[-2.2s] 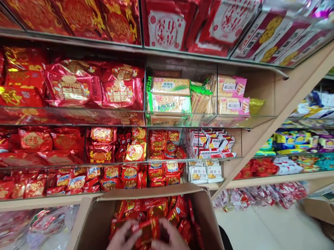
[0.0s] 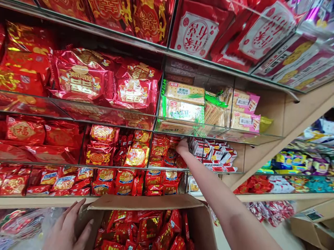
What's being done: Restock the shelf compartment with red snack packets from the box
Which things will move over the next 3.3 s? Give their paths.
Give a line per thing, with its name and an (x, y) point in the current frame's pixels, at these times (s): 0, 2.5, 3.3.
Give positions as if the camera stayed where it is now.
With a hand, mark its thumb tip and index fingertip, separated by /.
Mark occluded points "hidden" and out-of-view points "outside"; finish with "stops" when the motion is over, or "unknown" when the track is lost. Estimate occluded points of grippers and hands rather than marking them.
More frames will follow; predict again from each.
red snack packet: hidden outside (163, 245)
left hand: (89, 218)/(83, 201) outside/(154, 227) (158, 223)/(156, 226)
right hand: (176, 141)/(179, 140) outside (181, 221)/(180, 235)

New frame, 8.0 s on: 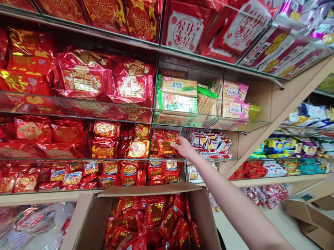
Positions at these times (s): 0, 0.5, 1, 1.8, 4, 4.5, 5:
red snack packet: (166, 147) (159, 146) (163, 147) (163, 147) hidden hidden hidden
red snack packet: hidden hidden (151, 232) (156, 218) (158, 150) (159, 147) (162, 151)
right hand: (171, 143)/(174, 142) (164, 145)/(167, 140) (171, 191)/(168, 189) (183, 225)/(175, 212) (161, 152)/(166, 141) (155, 153)/(168, 137) (164, 222)/(164, 216)

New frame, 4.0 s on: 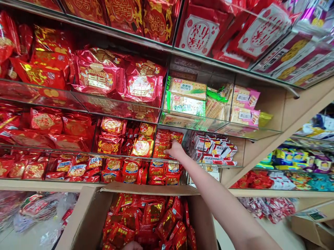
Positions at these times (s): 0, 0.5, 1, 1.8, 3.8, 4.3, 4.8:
red snack packet: hidden hidden (153, 233) (164, 213) (161, 152) stops
right hand: (164, 152)/(170, 141) (158, 152)/(171, 137) (163, 223)/(163, 217) (182, 203)/(176, 207) (164, 155)/(170, 143) (164, 225)/(156, 213) (172, 222)/(169, 215)

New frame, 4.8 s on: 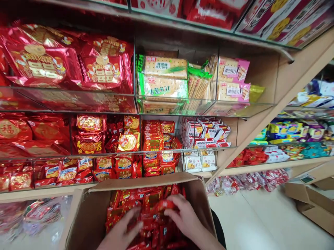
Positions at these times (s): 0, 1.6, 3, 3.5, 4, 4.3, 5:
red snack packet: (163, 206) (152, 204) (167, 126) stops
left hand: (143, 222)/(144, 212) (130, 195)/(135, 197) (108, 177)/(107, 180) (108, 176)/(107, 181) (109, 176)/(108, 179) (109, 179)/(108, 182) (143, 209)/(145, 201)
right hand: (167, 210)/(164, 204) (159, 212)/(161, 200) (164, 129)/(173, 121) (164, 131)/(175, 122) (145, 239)/(140, 222) (154, 214)/(151, 194) (158, 213)/(160, 208)

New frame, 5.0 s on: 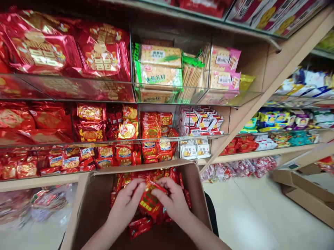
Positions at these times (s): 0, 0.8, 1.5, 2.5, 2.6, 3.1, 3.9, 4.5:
red snack packet: (150, 200) (154, 194) (171, 145) (165, 121) stops
left hand: (143, 189)/(144, 183) (141, 178)/(140, 183) (122, 168)/(121, 164) (115, 163)/(115, 166) (115, 163)/(115, 166) (116, 162)/(115, 167) (129, 183)/(129, 170) (150, 183)/(149, 188)
right hand: (156, 191)/(157, 187) (172, 176)/(170, 186) (173, 147)/(173, 142) (162, 124)/(172, 114) (162, 125)/(173, 114) (162, 128)/(161, 123) (168, 195)/(170, 195) (173, 181)/(171, 191)

